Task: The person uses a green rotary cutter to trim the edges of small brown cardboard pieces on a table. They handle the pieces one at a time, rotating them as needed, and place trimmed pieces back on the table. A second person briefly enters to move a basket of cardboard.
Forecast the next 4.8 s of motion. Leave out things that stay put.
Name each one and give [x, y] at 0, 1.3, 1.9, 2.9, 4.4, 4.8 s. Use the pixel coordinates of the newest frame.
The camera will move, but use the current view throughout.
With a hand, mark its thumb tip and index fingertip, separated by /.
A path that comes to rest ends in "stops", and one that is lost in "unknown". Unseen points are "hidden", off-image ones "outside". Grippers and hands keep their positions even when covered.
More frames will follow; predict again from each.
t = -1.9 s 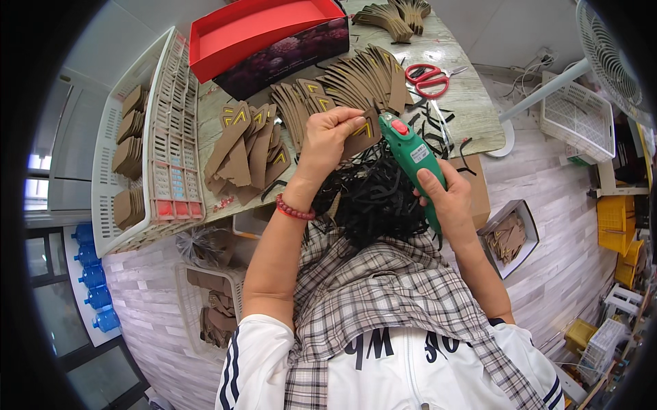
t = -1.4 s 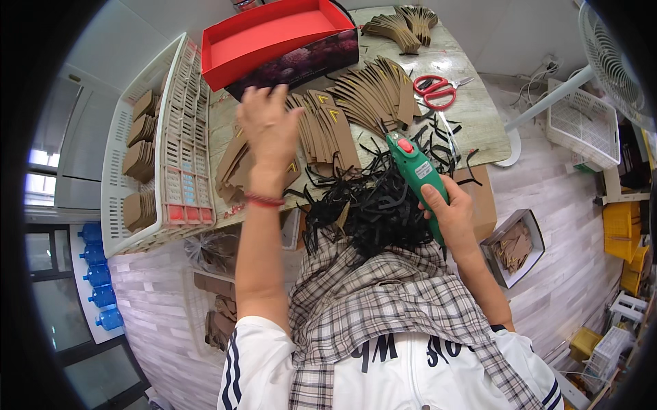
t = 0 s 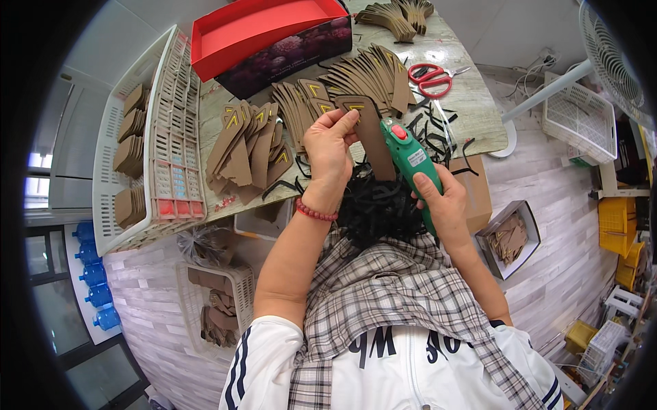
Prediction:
brown cardboard piece with yellow chevron: [373, 136] [352, 140] [231, 147] stops
brown cardboard piece with yellow chevron: hidden hidden [332, 131] [362, 128] [352, 142] [350, 140]
left hand: [353, 111]/[351, 111] [357, 121]/[360, 116] [306, 110]/[293, 86] [339, 107]/[337, 106] [357, 121]/[360, 117] [358, 124]/[360, 123]

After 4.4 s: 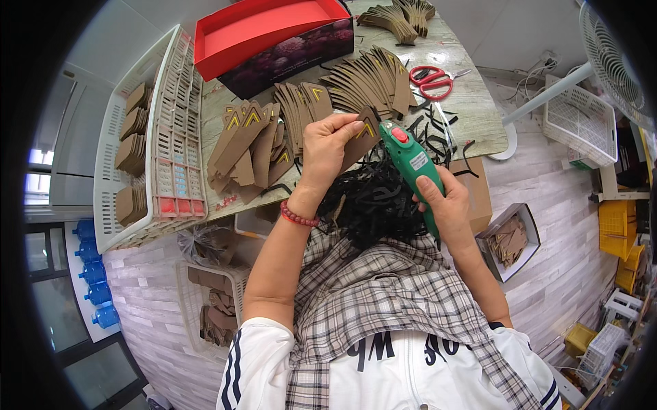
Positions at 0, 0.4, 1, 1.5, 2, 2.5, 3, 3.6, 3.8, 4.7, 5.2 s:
brown cardboard piece with yellow chevron: [354, 142] [352, 140] [223, 142] [223, 142] [223, 142] [223, 142] [223, 142] [223, 142] [223, 142] hidden hidden
brown cardboard piece with yellow chevron: hidden hidden [326, 125] [328, 121] [365, 128] [375, 143] [352, 143] [355, 142] [353, 140] [224, 136] [224, 136]
left hand: [359, 122]/[362, 118] [360, 125]/[362, 124] [303, 99]/[288, 73] [327, 104]/[323, 83] [346, 105]/[344, 105] [359, 118]/[359, 120] [354, 117]/[357, 113] [361, 124]/[367, 122] [361, 126]/[363, 125] [293, 100]/[279, 71] [325, 103]/[319, 86]

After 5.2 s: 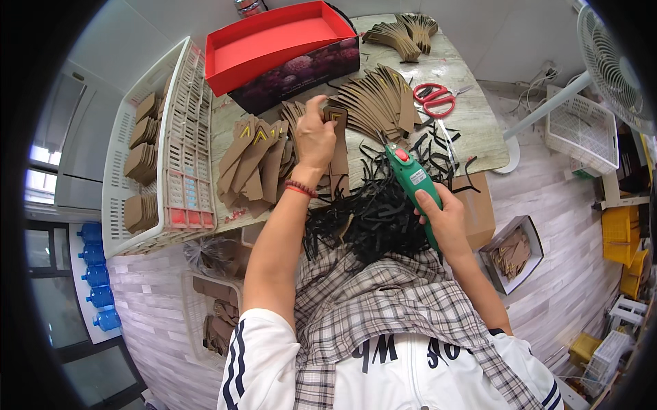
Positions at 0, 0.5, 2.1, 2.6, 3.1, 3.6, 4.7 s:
brown cardboard piece with yellow chevron: [338, 143] [372, 145] [366, 160] [299, 154] [234, 151] stops
brown cardboard piece with yellow chevron: hidden hidden hidden [342, 157] [351, 162] [355, 144] [367, 162]
left hand: [332, 121]/[327, 104] [349, 121]/[346, 120] [372, 141]/[375, 139] [302, 121]/[292, 98] [351, 149]/[343, 132] [335, 124]/[328, 123] [357, 134]/[355, 130]

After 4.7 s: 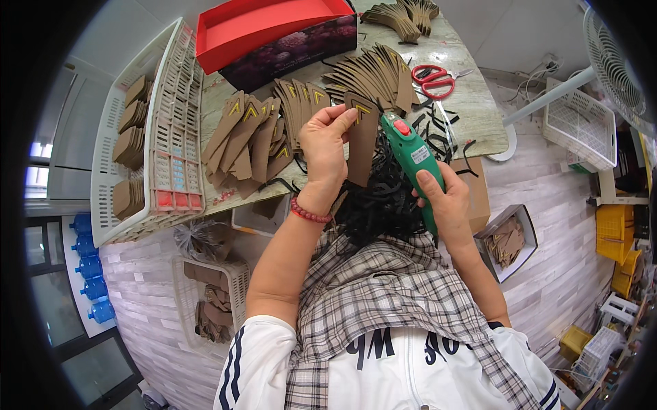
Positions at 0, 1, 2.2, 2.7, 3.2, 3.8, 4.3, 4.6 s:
brown cardboard piece with yellow chevron: [361, 139] [356, 139] [224, 135] stops
brown cardboard piece with yellow chevron: hidden hidden [337, 121] [364, 130] [370, 144] [349, 129] stops
left hand: [351, 111]/[349, 106] [361, 118]/[365, 115] [323, 98]/[319, 95] [345, 104]/[342, 105] [357, 117]/[356, 117] [352, 106]/[356, 100] [363, 116]/[366, 114] [363, 116]/[364, 113]

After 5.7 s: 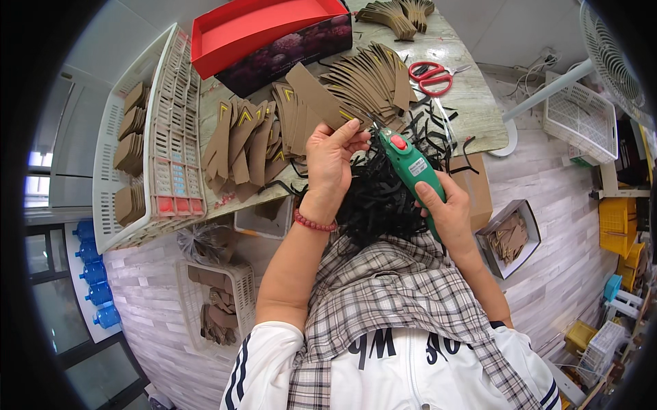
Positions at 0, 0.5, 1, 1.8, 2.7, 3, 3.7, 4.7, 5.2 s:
green electric cutter: [413, 171] [413, 171] [414, 169] [413, 165] [400, 164] [398, 163] [394, 162] [383, 182] [406, 168]
brown cardboard piece with yellow chevron: [319, 97] [322, 92] [339, 93] hidden hidden hidden hidden hidden hidden
brown cardboard piece with yellow chevron: hidden hidden hidden [316, 124] [347, 126] [358, 128] [342, 141] [306, 161] [299, 139]
left hand: [351, 121]/[350, 119] [353, 120]/[355, 118] [363, 129]/[363, 128] [310, 101]/[295, 90] [324, 103]/[321, 103] [335, 105]/[333, 106] [316, 118]/[317, 116] [304, 145]/[310, 138] [301, 116]/[302, 113]
right hand: [418, 184]/[418, 177] [418, 185]/[417, 178] [419, 183]/[419, 177] [417, 177]/[417, 173] [404, 177]/[406, 170] unknown

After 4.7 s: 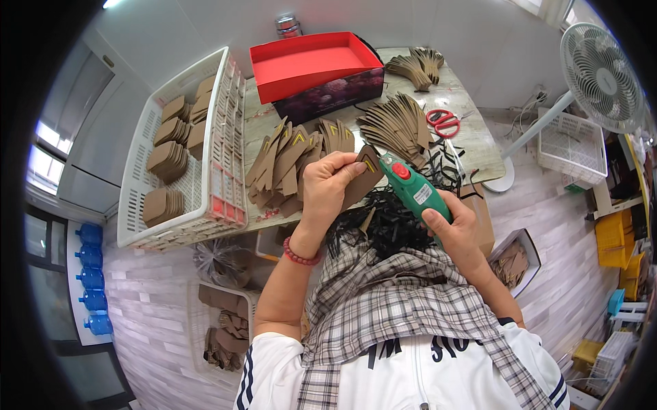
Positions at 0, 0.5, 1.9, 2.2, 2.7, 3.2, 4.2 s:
green electric cutter: [417, 195] [432, 186] [429, 204] [429, 204] [429, 202] [432, 199] [437, 200]
brown cardboard piece with yellow chevron: [358, 179] [349, 165] [342, 144] [344, 145] [343, 145] [349, 155] [350, 140]
left hand: [362, 166]/[365, 161] [355, 146]/[354, 144] [371, 161]/[373, 156] [373, 162]/[375, 159] [373, 162]/[374, 157] [379, 162]/[378, 158] [385, 163]/[385, 160]
right hand: [424, 212]/[423, 197] [437, 202]/[436, 189] [434, 219]/[436, 208] [436, 218]/[437, 210] [437, 219]/[437, 210] [439, 215]/[438, 207] [446, 215]/[444, 207]

